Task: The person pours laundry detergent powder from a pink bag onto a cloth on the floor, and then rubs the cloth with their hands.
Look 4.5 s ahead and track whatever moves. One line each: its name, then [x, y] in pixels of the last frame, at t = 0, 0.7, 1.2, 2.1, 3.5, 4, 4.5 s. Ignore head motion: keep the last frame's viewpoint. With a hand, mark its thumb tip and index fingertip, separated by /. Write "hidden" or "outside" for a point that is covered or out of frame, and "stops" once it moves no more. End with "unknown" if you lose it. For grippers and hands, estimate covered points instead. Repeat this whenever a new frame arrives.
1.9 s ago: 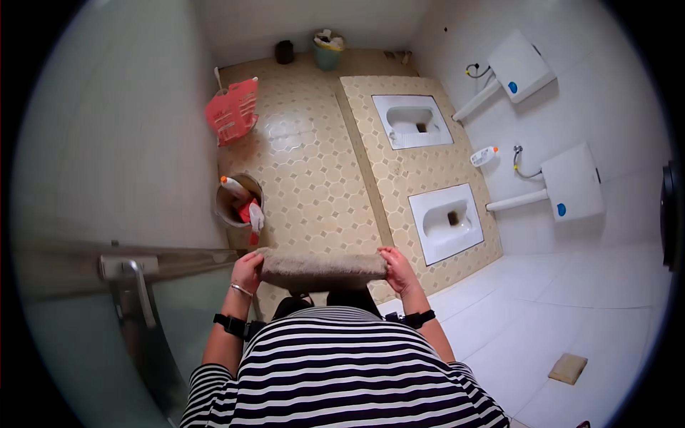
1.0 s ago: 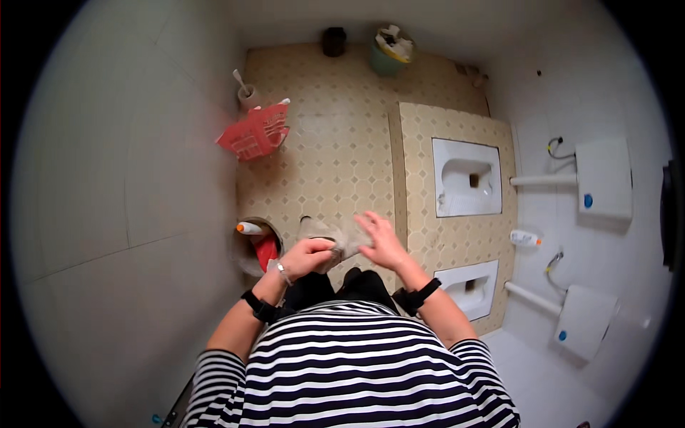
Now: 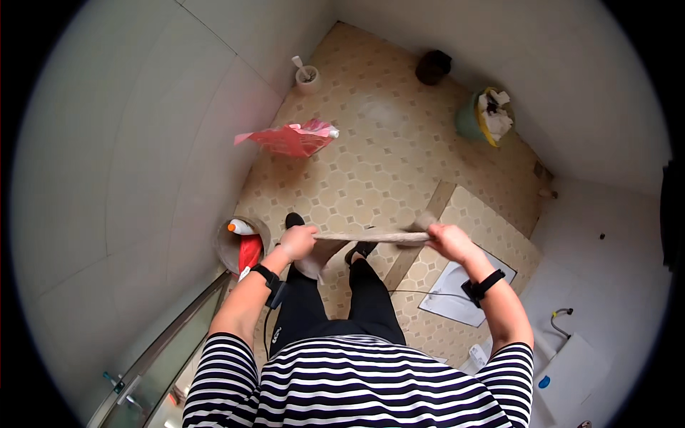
gray-brown cloth: [359, 240] [361, 175] stops
pink detergent bag: [291, 140] [291, 140] [289, 137] [276, 142] [291, 142] [291, 143] [278, 143]
small white screw cap: [334, 133] [334, 133] [336, 134] [339, 136] [343, 146] [367, 135] hidden
left hand: [313, 237]/[314, 233] [338, 214]/[337, 211] [315, 160]/[317, 152] [325, 139]/[321, 137] [329, 152]/[329, 149] [333, 148]/[335, 141] [269, 188]/[271, 182]
right hand: [428, 243]/[433, 235] [405, 190]/[406, 182] [331, 134]/[339, 130] [340, 140]/[343, 131] [344, 150]/[343, 139] [369, 131]/[368, 130] [288, 144]/[287, 138]

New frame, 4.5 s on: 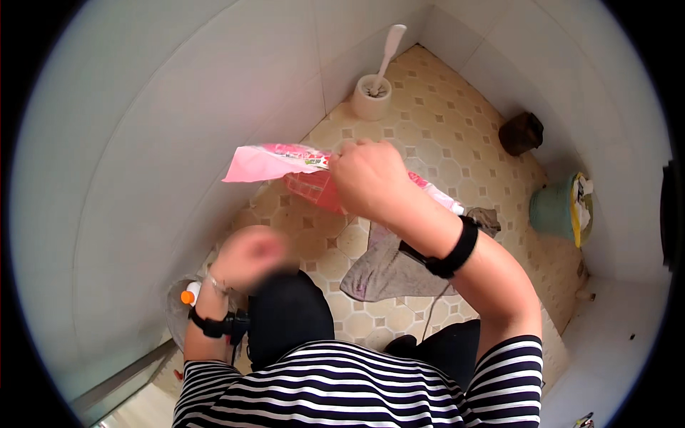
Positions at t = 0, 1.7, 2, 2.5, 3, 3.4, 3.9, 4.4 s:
pink detergent bag: [319, 173] [371, 186] [380, 180] [372, 182] [379, 177] [393, 179] [373, 181] [319, 195]
left hand: [277, 255]/[284, 243] [287, 160]/[285, 141] [350, 174]/[343, 154] [372, 195]/[367, 178] [403, 216]/[404, 181] [423, 225]/[421, 179] [410, 215]/[408, 174] [278, 210]/[259, 187]
right hand: [345, 180]/[346, 167] [488, 219]/[488, 211] [496, 222]/[497, 212] [491, 212]/[488, 211] [498, 209]/[499, 199] [511, 209]/[509, 206] [490, 210]/[494, 208] [442, 218]/[439, 215]

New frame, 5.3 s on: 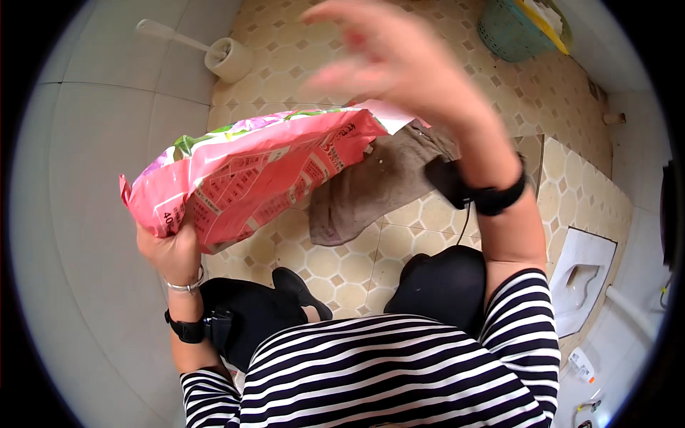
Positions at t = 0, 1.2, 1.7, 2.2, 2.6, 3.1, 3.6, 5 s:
pink detergent bag: [257, 169] [237, 135] [253, 117] [305, 120] [347, 76] [341, 80] [284, 47] [241, 152]
left hand: [181, 205]/[162, 188] [223, 182]/[217, 154] [201, 181]/[201, 158] [232, 149]/[219, 121] [253, 115]/[253, 89] [255, 131]/[260, 101] [214, 125]/[231, 95] [223, 167]/[234, 121]
right hand: [334, 69]/[327, 28] [223, 100]/[226, 85] [262, 115]/[253, 109] [376, 62]/[357, 46] [468, 36]/[465, 14] [395, 129]/[395, 133] [384, 109]/[380, 104] [407, 79]/[402, 69]

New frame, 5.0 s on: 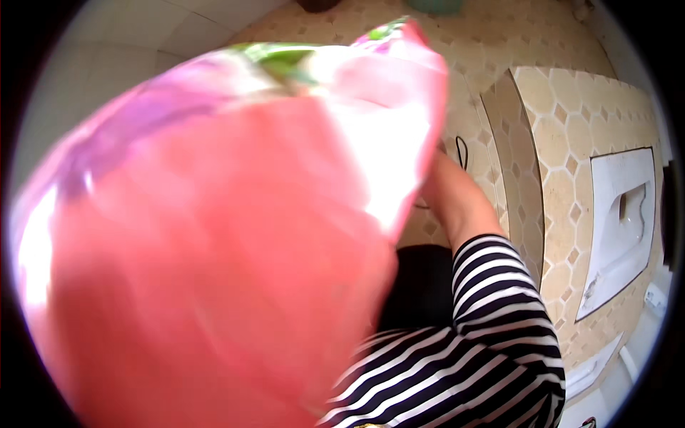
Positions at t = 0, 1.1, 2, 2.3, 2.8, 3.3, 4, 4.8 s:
pink detergent bag: [219, 235] [212, 120] [271, 138] [227, 118] [207, 96] [203, 104] [202, 124] [198, 169]
left hand: [203, 254]/[203, 217] [195, 240]/[195, 207] [240, 227]/[240, 193] [196, 241]/[197, 205] [157, 223]/[164, 180] [150, 226]/[163, 181] [149, 239]/[152, 193] [135, 280]/[132, 236]
right hand: [342, 98]/[335, 91] [363, 92]/[357, 87] [371, 111]/[367, 113] [362, 105]/[358, 104] [348, 119]/[348, 115] [332, 168]/[330, 162] [343, 158]/[331, 139] [329, 174]/[320, 157]

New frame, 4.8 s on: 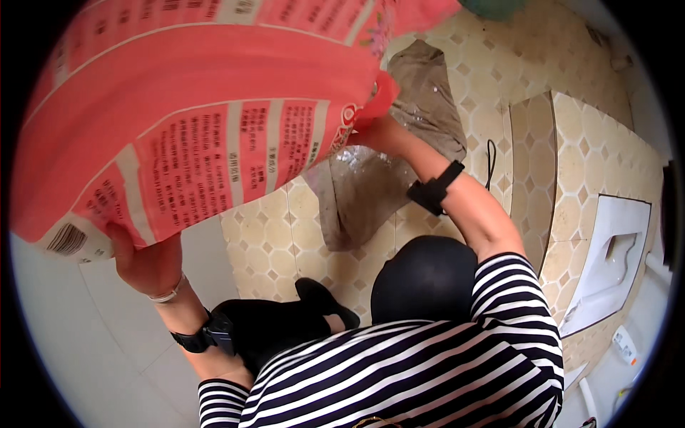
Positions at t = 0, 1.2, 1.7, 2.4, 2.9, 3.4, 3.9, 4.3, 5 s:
pink detergent bag: [203, 107] [258, 139] [257, 132] [262, 124] [279, 114] [264, 103] [275, 109] [277, 101] [261, 93]
left hand: [105, 238]/[108, 181] [116, 234]/[116, 174] [109, 250]/[101, 190] [112, 262]/[103, 197] [135, 220]/[135, 173] [146, 200]/[152, 159] [158, 190]/[169, 155] [168, 185]/[182, 158] [152, 198]/[162, 172]
right hand: [347, 142]/[341, 122] [383, 137]/[376, 105] [381, 142]/[376, 120] [386, 143]/[379, 131] [426, 87]/[413, 74] [388, 74]/[379, 70] [390, 87]/[384, 72] [375, 94]/[375, 68] [401, 64]/[398, 57]

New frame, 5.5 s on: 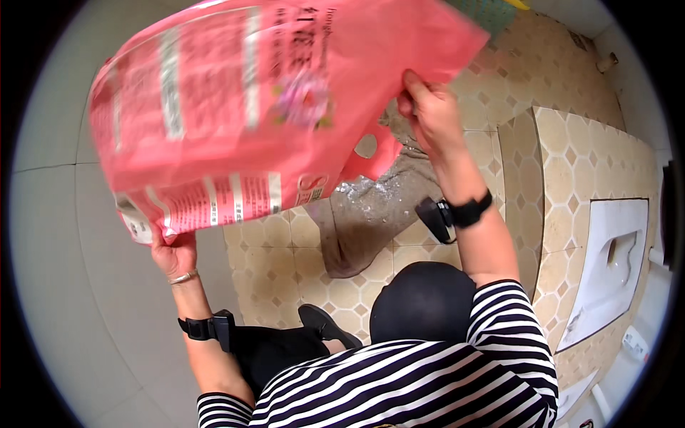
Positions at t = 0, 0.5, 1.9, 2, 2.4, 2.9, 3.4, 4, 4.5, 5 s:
pink detergent bag: [262, 116] [279, 126] [297, 162] [298, 162] [298, 170] [281, 188] [281, 195] [280, 198] [287, 202] [283, 203]
left hand: [154, 218]/[161, 199] [161, 216]/[171, 198] [226, 232]/[242, 236] [233, 237]/[249, 245] [304, 193]/[310, 159] [265, 184]/[234, 146] [258, 216]/[222, 181] [255, 237]/[230, 208] [279, 240]/[261, 221] [276, 227]/[258, 210]
right hand: [404, 77]/[399, 82] [396, 82]/[394, 97] [360, 119]/[356, 121] [356, 120]/[352, 122] [317, 147]/[309, 145] [349, 197]/[353, 183] [352, 194]/[347, 193] [351, 196]/[348, 195] [347, 198]/[336, 193] [345, 196]/[344, 193]

